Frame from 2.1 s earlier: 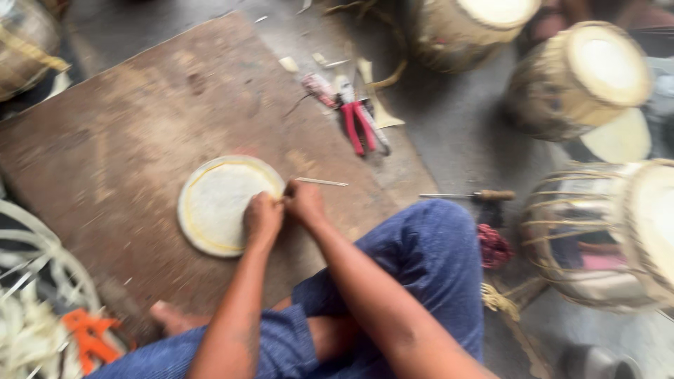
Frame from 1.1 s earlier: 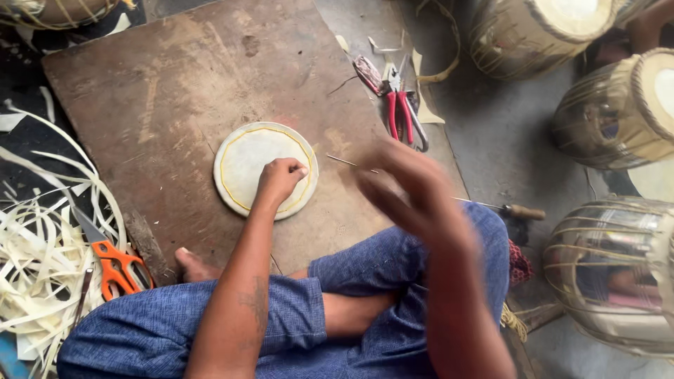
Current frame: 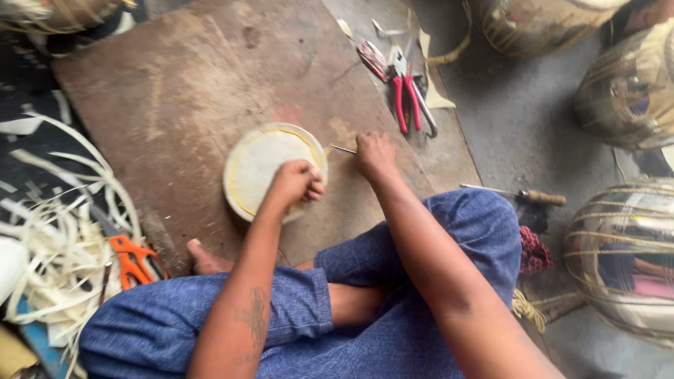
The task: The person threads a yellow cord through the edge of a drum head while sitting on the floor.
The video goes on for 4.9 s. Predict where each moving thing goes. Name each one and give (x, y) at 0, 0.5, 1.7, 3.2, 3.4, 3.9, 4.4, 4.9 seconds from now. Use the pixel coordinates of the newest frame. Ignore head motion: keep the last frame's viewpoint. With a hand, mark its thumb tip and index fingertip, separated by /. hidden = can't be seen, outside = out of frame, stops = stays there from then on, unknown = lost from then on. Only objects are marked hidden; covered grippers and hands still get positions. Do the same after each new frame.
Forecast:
round white drum head laced with yellow cord: (275, 173) (331, 237) (335, 233) stops
long metal needle: (351, 151) (356, 130) (386, 266) (383, 263) (382, 262) (381, 263) (383, 262) (386, 252)
left hand: (319, 171)/(320, 179) (355, 233)/(359, 243) (369, 254)/(360, 251) (348, 237)/(345, 233) (355, 242)/(352, 246) (362, 243)/(354, 247) (366, 255)/(365, 250) (368, 260)/(366, 252)
right hand: (366, 150)/(362, 144) (364, 157)/(364, 151) (396, 281)/(393, 273) (390, 278)/(392, 277) (389, 278)/(392, 278) (389, 279)/(393, 279) (391, 278)/(395, 277) (408, 252)/(404, 252)

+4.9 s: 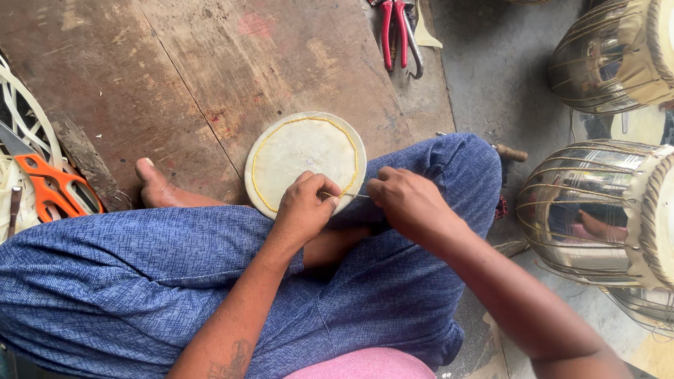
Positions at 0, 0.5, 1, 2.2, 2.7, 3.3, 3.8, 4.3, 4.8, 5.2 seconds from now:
round white drum head laced with yellow cord: (305, 167) (303, 161) (303, 155) (304, 164) (301, 162) (301, 159) (325, 170) (371, 202) (313, 220) (308, 212)
long metal needle: (358, 195) (360, 190) (363, 185) (330, 121) stops
left hand: (337, 202)/(335, 194) (335, 199)/(333, 189) (332, 196)/(332, 186) (324, 183)/(331, 174) (338, 187)/(331, 166) (335, 166)/(332, 148) (384, 149)/(376, 137) (425, 140)/(405, 138) (360, 147)/(343, 151) (362, 142)/(343, 149)
right hand: (382, 196)/(377, 196) (363, 166)/(359, 168) (373, 157)/(371, 158) (350, 188)/(350, 185) (345, 181)/(344, 171) (333, 188)/(336, 175) (400, 183)/(414, 192) (473, 210)/(463, 207) (387, 165)/(374, 177) (384, 168)/(380, 185)

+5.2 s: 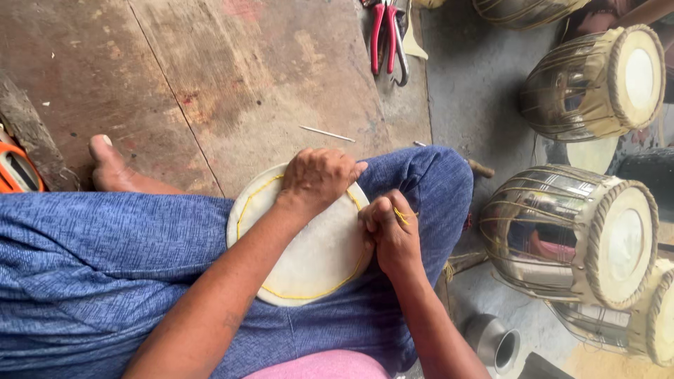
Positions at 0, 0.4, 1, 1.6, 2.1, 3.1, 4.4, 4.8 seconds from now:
round white drum head laced with yellow cord: (301, 234) (301, 241) (301, 244) (310, 259) (305, 253) (314, 255) (310, 252) (307, 256)
left hand: (363, 167)/(343, 172) (373, 182)/(351, 182) (357, 248)/(351, 244) (363, 262)/(366, 257) (357, 258)/(361, 252) (361, 245)/(354, 244) (367, 249)/(376, 241) (368, 251)/(368, 245)
right hand: (383, 197)/(378, 214) (378, 220)/(370, 231) (363, 303)/(364, 297) (384, 260)/(386, 256) (364, 241)/(365, 237) (383, 261)/(388, 255) (395, 246)/(399, 238) (396, 244)/(399, 241)

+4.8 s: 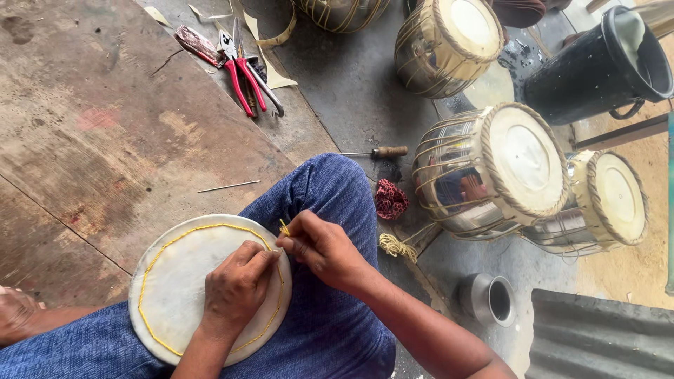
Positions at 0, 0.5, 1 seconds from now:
right hand: (284, 242)/(289, 238) (286, 268)/(284, 262) (294, 255)/(298, 253)

